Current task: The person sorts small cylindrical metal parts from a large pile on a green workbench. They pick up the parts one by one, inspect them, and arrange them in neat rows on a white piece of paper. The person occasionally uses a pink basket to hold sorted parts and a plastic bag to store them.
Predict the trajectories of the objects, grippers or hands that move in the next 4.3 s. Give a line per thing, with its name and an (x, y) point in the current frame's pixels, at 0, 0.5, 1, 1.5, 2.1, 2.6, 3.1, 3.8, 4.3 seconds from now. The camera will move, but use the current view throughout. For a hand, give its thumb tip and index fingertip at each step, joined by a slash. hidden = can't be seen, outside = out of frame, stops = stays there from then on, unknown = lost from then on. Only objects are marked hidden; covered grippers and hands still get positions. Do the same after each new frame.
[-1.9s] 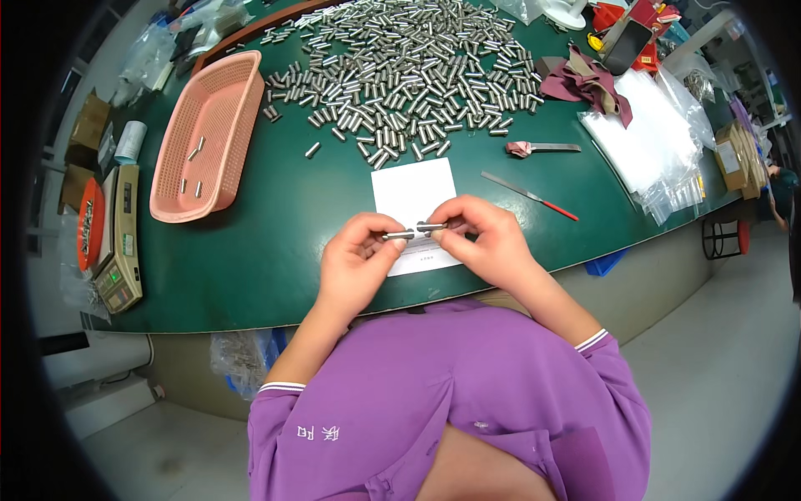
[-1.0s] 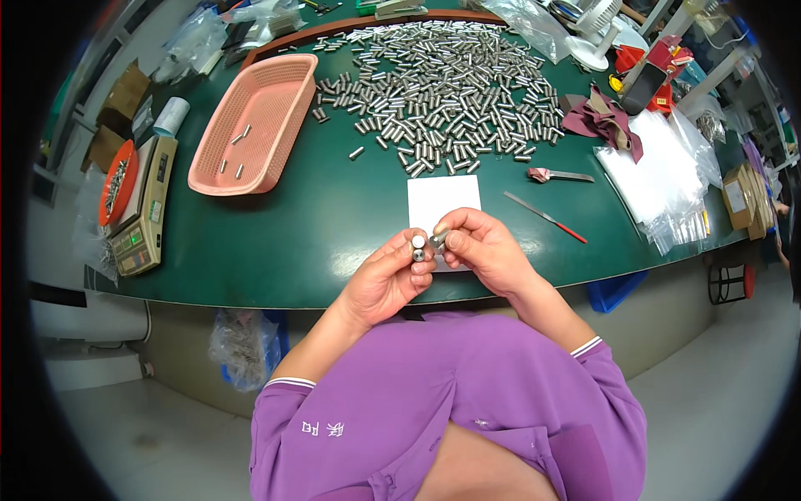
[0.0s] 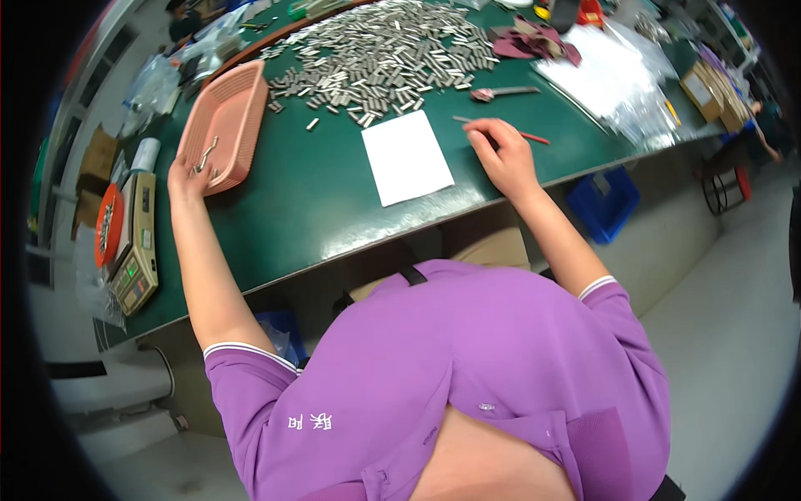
first pair of metal pins: (196, 170) (210, 146) stops
handful of metal pins: hidden hidden hidden hidden hidden hidden hidden (407, 28) (377, 61)
left hand: (181, 155)/(191, 151) (214, 167)/(195, 160) (243, 173)/(230, 158) (246, 178)/(233, 164) (249, 176)/(235, 160) (263, 170)/(253, 155) (324, 141)/(319, 128) (319, 144)/(319, 131) (316, 137)/(315, 121)
right hand: (473, 134)/(471, 132) (472, 132)/(471, 128) (476, 131)/(474, 126) (472, 139)/(472, 133) (476, 138)/(474, 133) (474, 149)/(472, 142) (434, 42)/(433, 24) (395, 34)/(406, 27) (372, 59)/(383, 52)

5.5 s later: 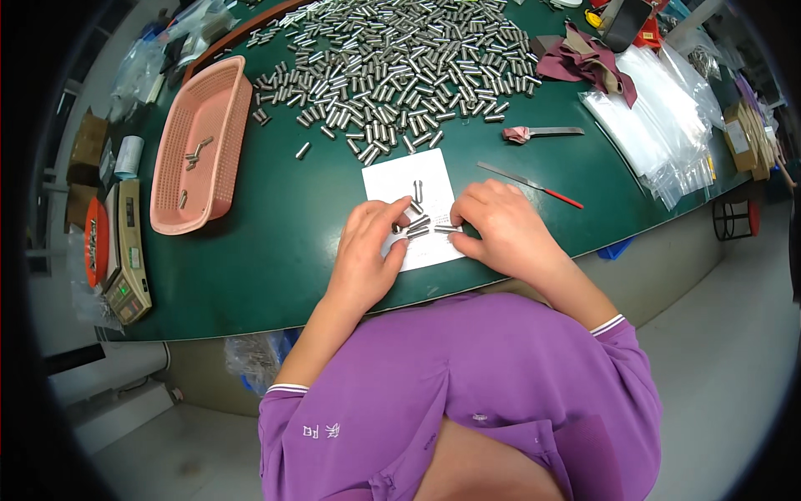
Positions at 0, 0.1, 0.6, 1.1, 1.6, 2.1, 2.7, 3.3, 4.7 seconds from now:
handful of metal pins: (419, 224) (422, 227) (426, 224) (413, 231) (411, 232) (410, 238) (414, 234) (418, 232) (425, 228)
single metal pin: (418, 190) (418, 190) (418, 190) (418, 190) (412, 189) (403, 197) stops
left hand: (398, 243)/(407, 201) (399, 245)/(410, 203) (410, 246)/(410, 204) (393, 254)/(393, 195) stops
right hand: (460, 235)/(462, 221) (459, 235)/(459, 223) (448, 238)/(446, 216) (435, 247)/(432, 218) (429, 209)/(414, 198) (456, 231)/(457, 215) (441, 240)/(434, 224) (451, 234)/(440, 216) (467, 220)/(445, 205)

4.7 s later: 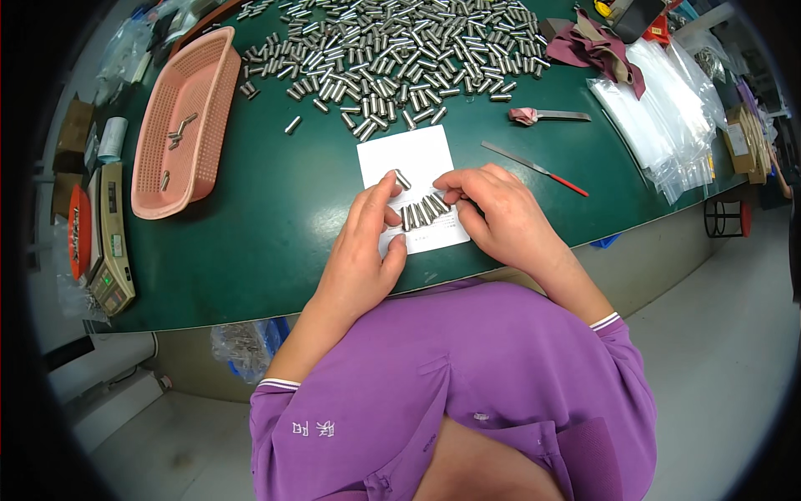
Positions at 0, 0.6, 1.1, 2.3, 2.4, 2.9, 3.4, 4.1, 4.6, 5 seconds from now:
handful of metal pins: (424, 210) (415, 215) (406, 218) (417, 215) (413, 218) (414, 216) (411, 211) stops
red-handled needle file: (537, 168) (537, 168) (537, 168) (537, 168) (537, 168) (537, 168) (521, 172) (527, 163) stops
metal blade with cloth-wrapped handle: (547, 115) (547, 115) (547, 115) (547, 115) (547, 115) (547, 115) (547, 115) (553, 114) (467, 111) (464, 107)
left hand: (395, 242)/(395, 172) (384, 242)/(380, 175) (375, 240)/(369, 174) (391, 239)/(412, 192) (393, 245)/(408, 197) (400, 241)/(416, 202) (402, 232)/(410, 191) (394, 223)/(407, 189) (391, 193)/(391, 184) (393, 193)/(390, 188)
right hand: (469, 203)/(446, 187) (459, 212)/(437, 194) (452, 219)/(431, 203) (441, 217)/(425, 188) (436, 215)/(418, 188) (457, 150)/(435, 130) (530, 170)/(533, 166) (518, 121)/(519, 105) (468, 111)/(445, 100) (456, 88)/(457, 155)

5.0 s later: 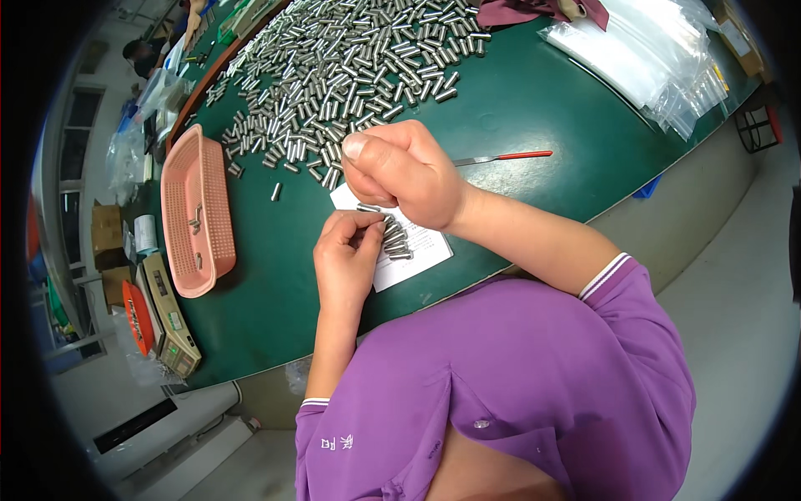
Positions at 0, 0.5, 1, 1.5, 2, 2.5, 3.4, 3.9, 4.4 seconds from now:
handful of metal pins: (396, 238) (398, 239) (395, 235) (397, 241) (393, 233) (394, 243) (396, 239) (391, 233) (381, 250)
metal blade with cloth-wrapped handle: (356, 154) (360, 146) (364, 139) (366, 141) (369, 142) hidden hidden hidden hidden
left hand: (378, 224)/(375, 221) (380, 223)/(377, 221) (383, 229)/(378, 216) (384, 228)/(376, 219) (385, 229)/(374, 212) (387, 227)/(375, 220) (393, 234)/(387, 229) (398, 247)/(389, 243) (402, 247)/(393, 244)
right hand: (345, 137)/(382, 193) (358, 129)/(391, 202) (373, 120)/(398, 191) (361, 142)/(385, 204) (381, 124)/(403, 194) (357, 161)/(382, 220) (361, 163)/(390, 220) (394, 161)/(411, 227) (369, 180)/(390, 235)

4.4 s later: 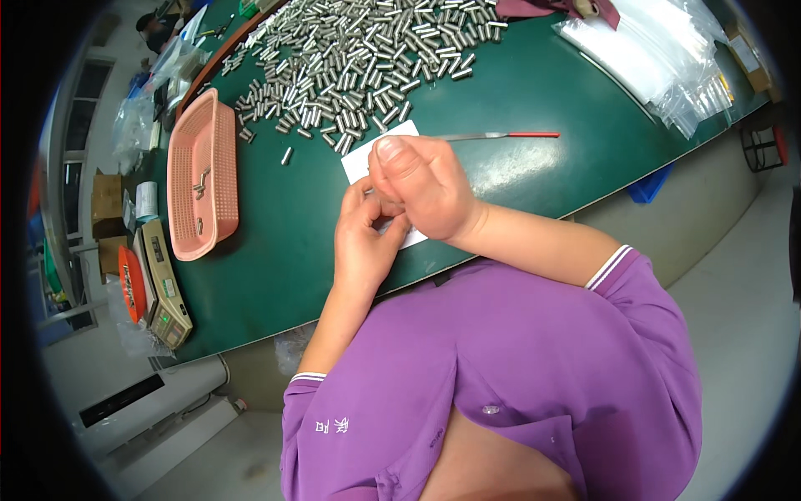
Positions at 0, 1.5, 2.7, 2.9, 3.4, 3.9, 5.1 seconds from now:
handful of metal pins: (387, 220) (416, 207) (406, 217) (398, 219) (399, 218) (406, 216) (413, 214)
left hand: (407, 219)/(399, 215) (395, 222)/(369, 166) (388, 237)/(368, 178) (372, 235)/(355, 182) unknown
right hand: (388, 133)/(401, 192) (445, 207)/(432, 183) (441, 228)/(415, 197) (438, 228)/(411, 200) (436, 219)/(410, 198) (437, 202)/(417, 187) (446, 200)/(425, 184)

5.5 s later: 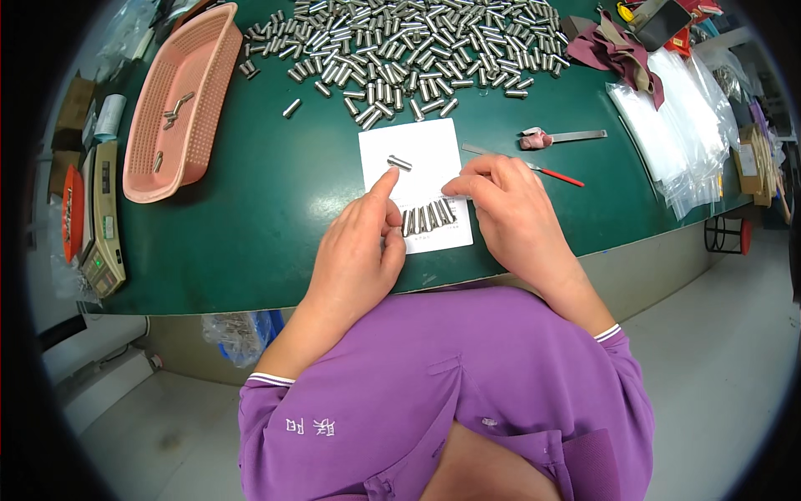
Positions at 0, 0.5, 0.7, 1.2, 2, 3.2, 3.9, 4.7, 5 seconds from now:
handful of metal pins: (428, 218) (437, 216) (442, 212) (442, 212) (423, 218) (415, 226) (409, 242) (421, 221) (411, 226)
left hand: (388, 234)/(394, 171) (398, 238)/(407, 173) (405, 242)/(413, 176) (405, 243)/(413, 176) (385, 239)/(389, 177) (409, 239)/(410, 179) (411, 246)/(414, 171) (396, 228)/(402, 202) (403, 231)/(413, 203)
right hand: (477, 199)/(460, 190) (470, 206)/(461, 191) (474, 201)/(465, 186) (475, 200)/(468, 183) (462, 219)/(448, 197) (428, 241)/(430, 217) (427, 255)/(411, 232) (421, 232)/(419, 215) (422, 242)/(420, 224)

